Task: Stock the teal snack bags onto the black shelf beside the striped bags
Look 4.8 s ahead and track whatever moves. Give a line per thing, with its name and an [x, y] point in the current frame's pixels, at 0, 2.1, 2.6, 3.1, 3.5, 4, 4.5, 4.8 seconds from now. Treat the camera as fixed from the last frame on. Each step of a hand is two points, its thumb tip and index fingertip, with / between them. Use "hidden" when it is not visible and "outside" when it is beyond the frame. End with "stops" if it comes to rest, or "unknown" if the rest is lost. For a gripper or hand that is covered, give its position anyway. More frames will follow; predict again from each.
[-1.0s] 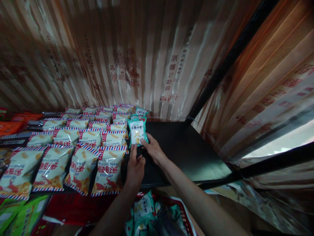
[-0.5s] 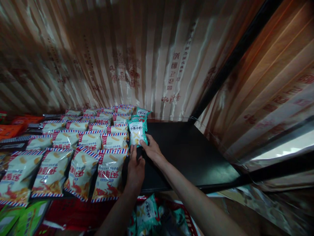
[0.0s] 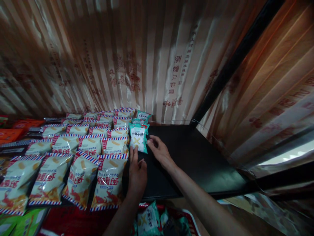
left hand: [142, 160]/[138, 146] [142, 157]/[139, 145] [142, 157]/[139, 145] [144, 160]/[141, 146] [144, 166]/[141, 150] [146, 177]/[151, 170] outside outside

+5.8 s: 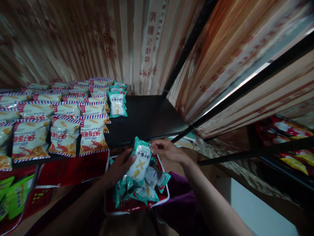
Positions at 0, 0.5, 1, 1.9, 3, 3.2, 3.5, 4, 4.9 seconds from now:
teal snack bag: [140, 161] [142, 153] [145, 146] [144, 142] [140, 127] [137, 125] [136, 125] [139, 130] [149, 144]
left hand: [134, 156]/[136, 152] [141, 151]/[139, 143] [143, 142]/[142, 137] [143, 135]/[141, 132] [137, 123]/[136, 120] [136, 121]/[135, 120] [135, 118]/[134, 120] [130, 121]/[131, 120] [134, 124]/[133, 132]
right hand: [151, 151]/[152, 152] [147, 135]/[145, 137] [149, 124]/[149, 128] [152, 116]/[149, 121] [147, 122]/[144, 121] [148, 122]/[146, 124] [142, 128]/[142, 132] [146, 128]/[149, 133] [165, 137]/[163, 135]

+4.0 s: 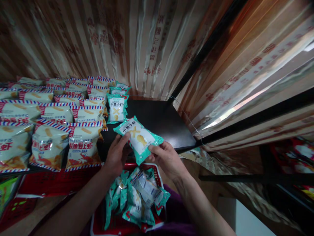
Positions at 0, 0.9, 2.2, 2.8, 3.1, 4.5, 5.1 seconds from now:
teal snack bag: [138, 139] [151, 157] [149, 140] [141, 150] [138, 148] [132, 140] [133, 140]
left hand: [129, 134]/[130, 131] [133, 139]/[132, 147] [127, 132]/[128, 133] [124, 130]/[124, 134] [124, 130]/[121, 134] [116, 126]/[115, 127] [123, 124]/[120, 124]
right hand: [148, 146]/[151, 152] [171, 159]/[168, 156] [173, 147]/[175, 148] [150, 174]/[148, 182] [141, 175]/[142, 182] [144, 152]/[143, 156] [145, 155]/[143, 152]

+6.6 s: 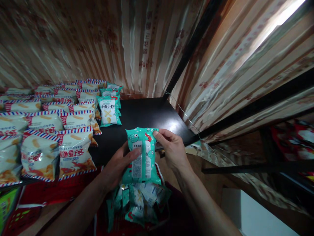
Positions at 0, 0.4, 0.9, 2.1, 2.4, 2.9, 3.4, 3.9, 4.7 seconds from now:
teal snack bag: [142, 157] [134, 146] [125, 139] [129, 127] [123, 123] [106, 117] stops
left hand: [140, 149]/[142, 141] [134, 142]/[134, 137] [123, 134]/[123, 132] [121, 140]/[125, 132] [121, 144]/[122, 132] [112, 141]/[108, 126] stops
right hand: [153, 132]/[153, 135] [150, 132]/[147, 136] [137, 150]/[139, 147] [132, 145]/[133, 131] [125, 138]/[127, 127] [111, 126]/[110, 124] [113, 129]/[114, 122] stops

